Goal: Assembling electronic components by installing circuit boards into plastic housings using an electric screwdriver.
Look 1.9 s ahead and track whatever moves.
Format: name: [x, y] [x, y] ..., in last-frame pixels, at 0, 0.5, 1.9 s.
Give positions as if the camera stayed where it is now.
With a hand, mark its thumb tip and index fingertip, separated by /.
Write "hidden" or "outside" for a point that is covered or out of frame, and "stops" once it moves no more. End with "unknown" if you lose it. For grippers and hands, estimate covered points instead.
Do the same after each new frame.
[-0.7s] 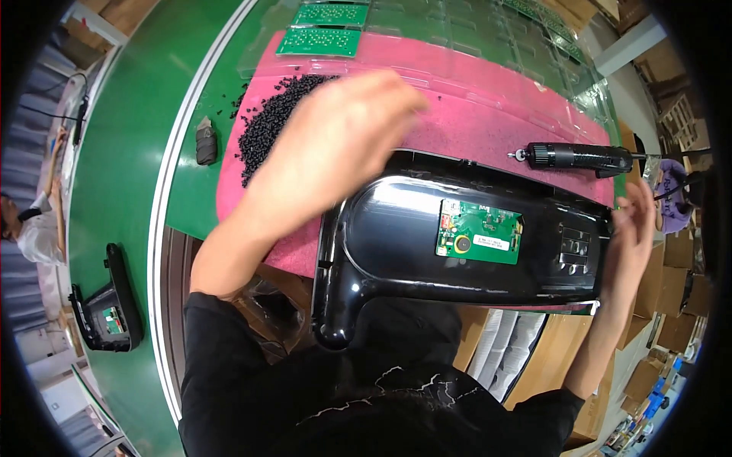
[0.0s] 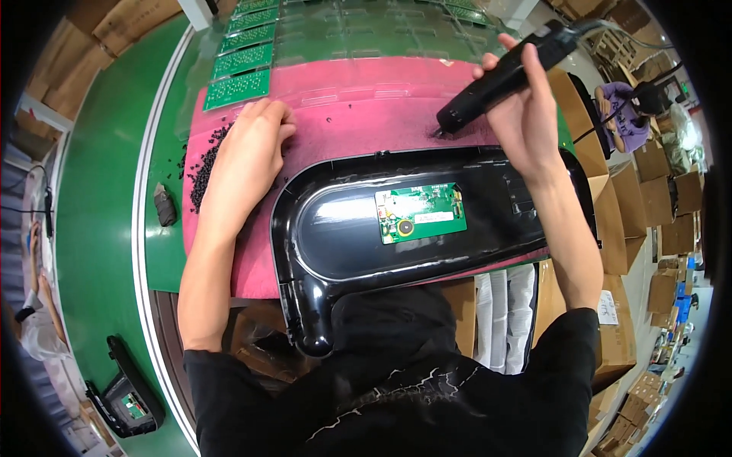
black electric screwdriver: [506, 79] [497, 183] [556, 153]
left hand: [286, 128]/[285, 125] [383, 196]/[384, 190] [352, 212]/[394, 201]
right hand: [527, 46]/[494, 44] [656, 212]/[584, 116] [608, 151]/[536, 115]

